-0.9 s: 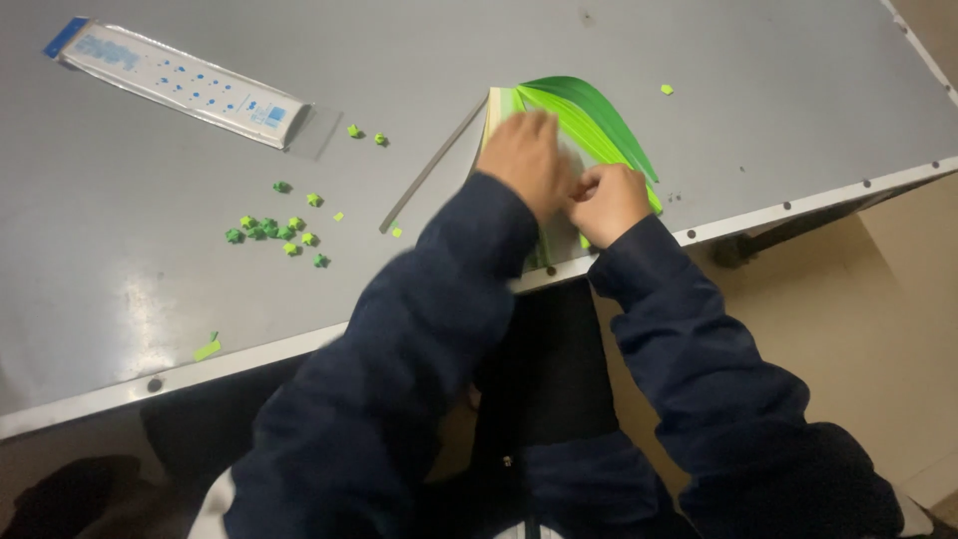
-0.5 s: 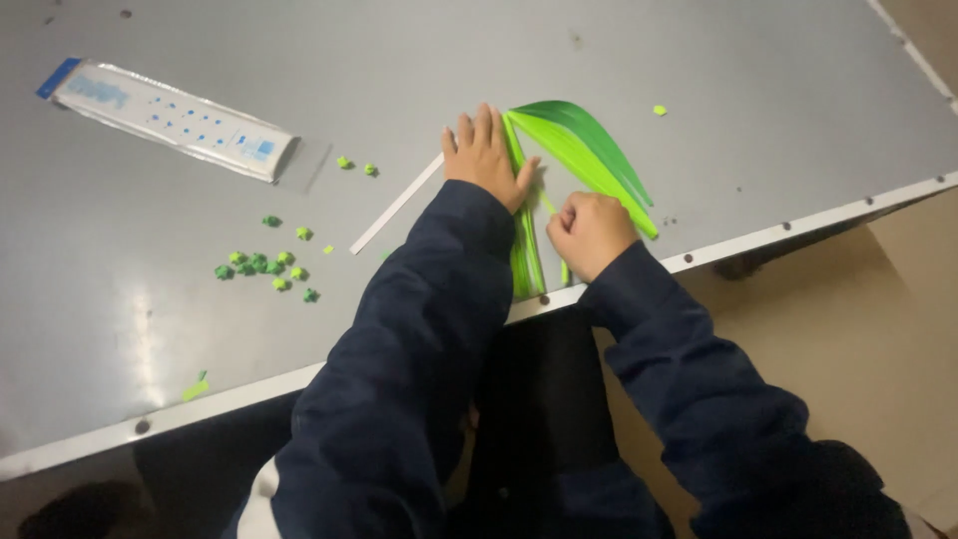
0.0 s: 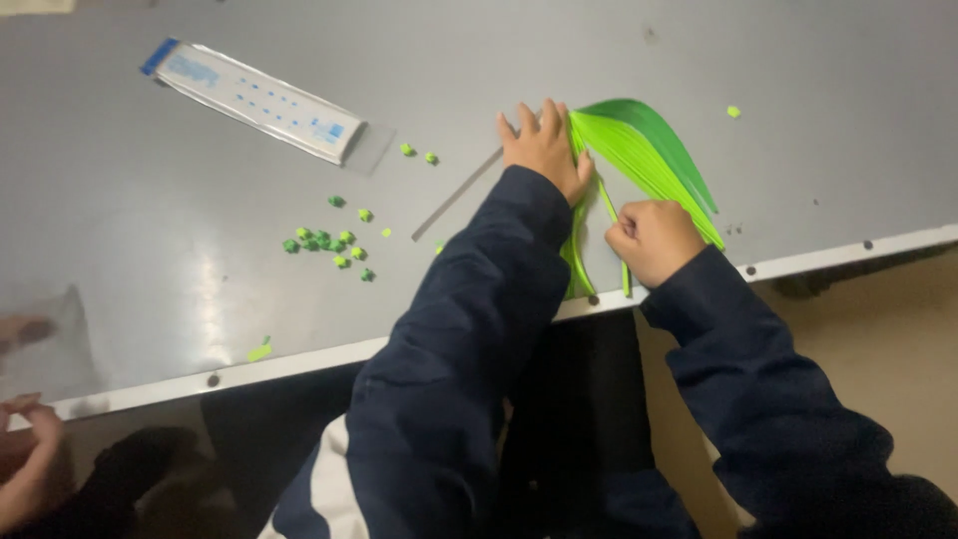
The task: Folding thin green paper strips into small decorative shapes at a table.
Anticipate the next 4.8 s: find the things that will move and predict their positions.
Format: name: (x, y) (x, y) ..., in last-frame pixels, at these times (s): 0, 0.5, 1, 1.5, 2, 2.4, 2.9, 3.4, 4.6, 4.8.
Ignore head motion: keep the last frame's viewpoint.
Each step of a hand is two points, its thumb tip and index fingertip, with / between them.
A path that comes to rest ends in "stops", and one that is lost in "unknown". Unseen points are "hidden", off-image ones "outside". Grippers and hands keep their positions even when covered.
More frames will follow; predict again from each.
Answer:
thin lime-green paper strip: (612, 214) (650, 222) (595, 346) (467, 456) (461, 464) (460, 440) (526, 472) (585, 535) (570, 533) (560, 524)
left hand: (588, 153)/(558, 102) (595, 156)/(580, 97) (600, 367)/(617, 333) (523, 469)/(533, 441) (509, 494)/(524, 460) (479, 451)/(491, 414) (526, 486)/(538, 464) outside outside outside
right hand: (620, 230)/(640, 247) (651, 244)/(653, 256) (618, 391)/(603, 409) (575, 514)/(545, 457) (663, 439)/(621, 439) (623, 453)/(594, 468) (602, 515)/(591, 523) (567, 538)/(575, 512) outside/(570, 519) (564, 521)/(561, 498)

